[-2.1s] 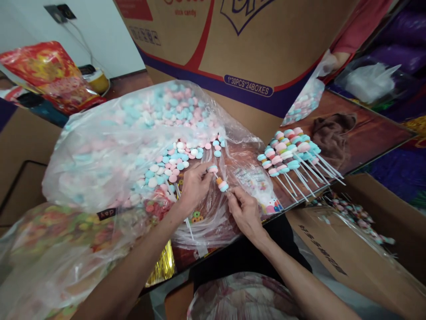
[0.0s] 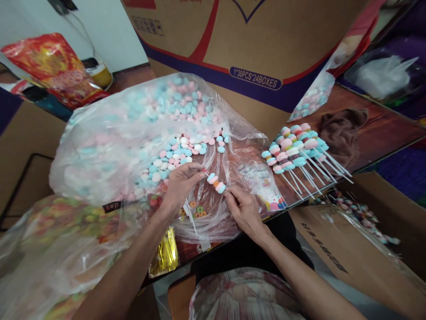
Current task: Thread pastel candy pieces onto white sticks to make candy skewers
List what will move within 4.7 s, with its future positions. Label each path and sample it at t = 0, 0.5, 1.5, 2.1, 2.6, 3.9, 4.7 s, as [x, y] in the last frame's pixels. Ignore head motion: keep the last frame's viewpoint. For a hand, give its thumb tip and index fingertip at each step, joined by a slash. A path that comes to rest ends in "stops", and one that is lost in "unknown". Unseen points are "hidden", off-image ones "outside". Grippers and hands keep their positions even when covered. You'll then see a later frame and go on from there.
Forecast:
left hand: [210, 172]/[204, 168] [209, 170]/[201, 169] [187, 161]/[187, 160] [197, 151]/[204, 150] [202, 160]/[208, 158] [207, 164]/[206, 163] [208, 167]/[210, 162]

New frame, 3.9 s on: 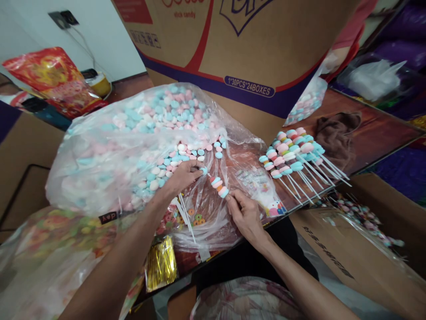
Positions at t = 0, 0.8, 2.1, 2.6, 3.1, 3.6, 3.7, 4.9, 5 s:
white stick with pastel candies: [221, 188] [220, 189] [224, 187] [226, 183] [299, 155] hidden hidden hidden hidden
blue pastel candy piece: [204, 171] [206, 171] [219, 177] [220, 172] hidden hidden hidden hidden hidden
left hand: [205, 171]/[204, 169] [207, 174]/[209, 169] [214, 180]/[221, 172] [217, 171]/[217, 165] [204, 167]/[204, 164] [194, 170]/[198, 169] [192, 170]/[196, 169] [200, 156]/[204, 153] [200, 155]/[203, 152]
right hand: [229, 197]/[228, 206] [228, 198]/[226, 205] [232, 196]/[231, 205] [238, 196]/[233, 202] [307, 160]/[299, 163] [200, 222]/[196, 222] [192, 225]/[190, 224] [224, 202]/[224, 203] [225, 200]/[227, 202]

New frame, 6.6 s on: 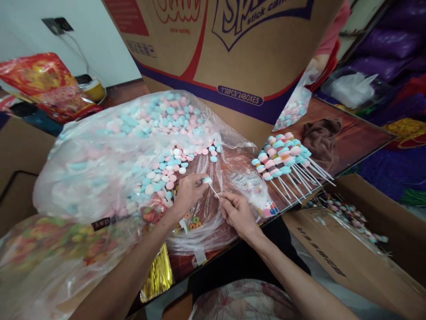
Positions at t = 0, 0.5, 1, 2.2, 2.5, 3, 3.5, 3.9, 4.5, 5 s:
white skewer stick: [218, 196] [220, 193] [218, 195] [210, 200] [210, 198] [209, 199] [210, 200] [213, 195] stops
blue and white candy piece: [207, 180] [215, 189] [214, 189] [205, 194] [206, 193] [205, 194] [207, 195] [211, 191] stops
yellow candy ring: hidden hidden hidden [197, 183] [198, 182] [198, 185] [204, 190] [207, 186] stops
left hand: [207, 182]/[210, 179] [212, 191]/[218, 184] [178, 178]/[183, 177] [200, 186]/[198, 183] [198, 181]/[197, 180] [201, 181]/[196, 181] [205, 188]/[200, 183] [178, 170]/[183, 174] [181, 164]/[187, 163] [188, 174]/[192, 169]
right hand: [220, 197]/[212, 197] [220, 194]/[215, 198] [220, 199]/[214, 198] [214, 205]/[206, 203] [215, 204]/[208, 198] [214, 204]/[207, 201] [215, 204]/[216, 214] [217, 202]/[215, 208] stops

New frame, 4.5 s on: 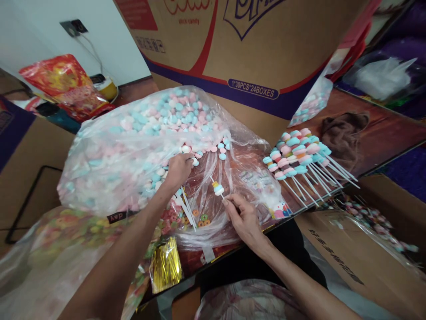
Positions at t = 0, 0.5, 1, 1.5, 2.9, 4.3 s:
yellow candy ring: [215, 184] [214, 185] [214, 185] [215, 185] [220, 186] [209, 192]
white and blue candy piece: hidden [197, 169] [207, 173] [209, 176] [218, 181] [206, 188]
left hand: [190, 161]/[195, 160] [196, 172]/[200, 166] [211, 175]/[210, 171] [214, 179]/[212, 173] [195, 212]/[195, 217] [198, 181]/[198, 178]
right hand: [225, 201]/[223, 208] [225, 201]/[224, 209] [225, 201]/[223, 207] [226, 201]/[224, 209] [227, 199]/[225, 205] [220, 206]/[215, 207]

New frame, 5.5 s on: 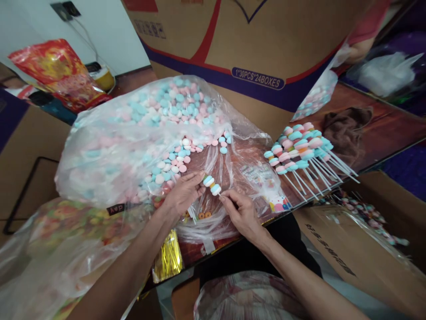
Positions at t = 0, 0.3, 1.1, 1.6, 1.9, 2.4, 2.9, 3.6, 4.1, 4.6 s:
white skewer stick: [216, 190] [226, 187] [241, 172] [239, 171] [239, 172] [233, 172] [233, 172] [238, 171] [238, 169] [285, 165]
blue and white candy piece: [216, 189] [225, 187] [241, 174] [240, 174] [240, 174] [235, 176] [236, 177] [239, 176] [240, 173] [287, 168]
yellow candy ring: [212, 185] [224, 183] [240, 170] [238, 169] [239, 169] [233, 171] [233, 172] [238, 172] [238, 169] hidden
white and blue candy piece: [208, 181] [222, 179] [238, 165] [236, 164] [236, 165] [231, 166] [231, 169] [236, 168] [237, 165] [283, 160]
yellow-green candy ring: [203, 177] [212, 172] [235, 160] [234, 159] [233, 160] [228, 162] [229, 164] hidden hidden hidden
blue pastel candy piece: hidden hidden [223, 149] [224, 144] [222, 150] [223, 155] [227, 161] [235, 161] [233, 158] hidden
left hand: [207, 174]/[206, 174] [225, 173]/[224, 177] [222, 152]/[223, 147] [222, 146]/[226, 148] [225, 152]/[225, 146] [229, 159]/[226, 153] [222, 163]/[229, 160] [233, 162]/[239, 159] [235, 159]/[233, 153] unknown
right hand: [222, 197]/[221, 205] [230, 193]/[227, 202] [245, 179]/[244, 190] [243, 179]/[242, 189] [243, 179]/[241, 189] [240, 182]/[235, 185] [240, 183]/[237, 188] [243, 181]/[241, 189] [244, 182]/[238, 184] [296, 179]/[288, 181]

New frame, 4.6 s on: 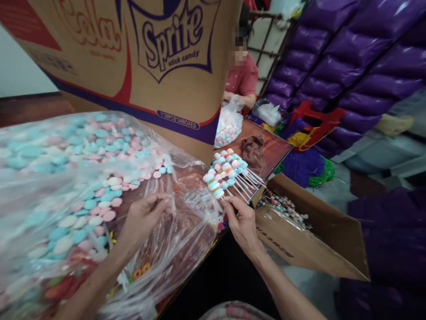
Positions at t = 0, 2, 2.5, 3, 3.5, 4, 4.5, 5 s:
bare white stick: hidden hidden hidden hidden [136, 238] [146, 228] [151, 229] [152, 229]

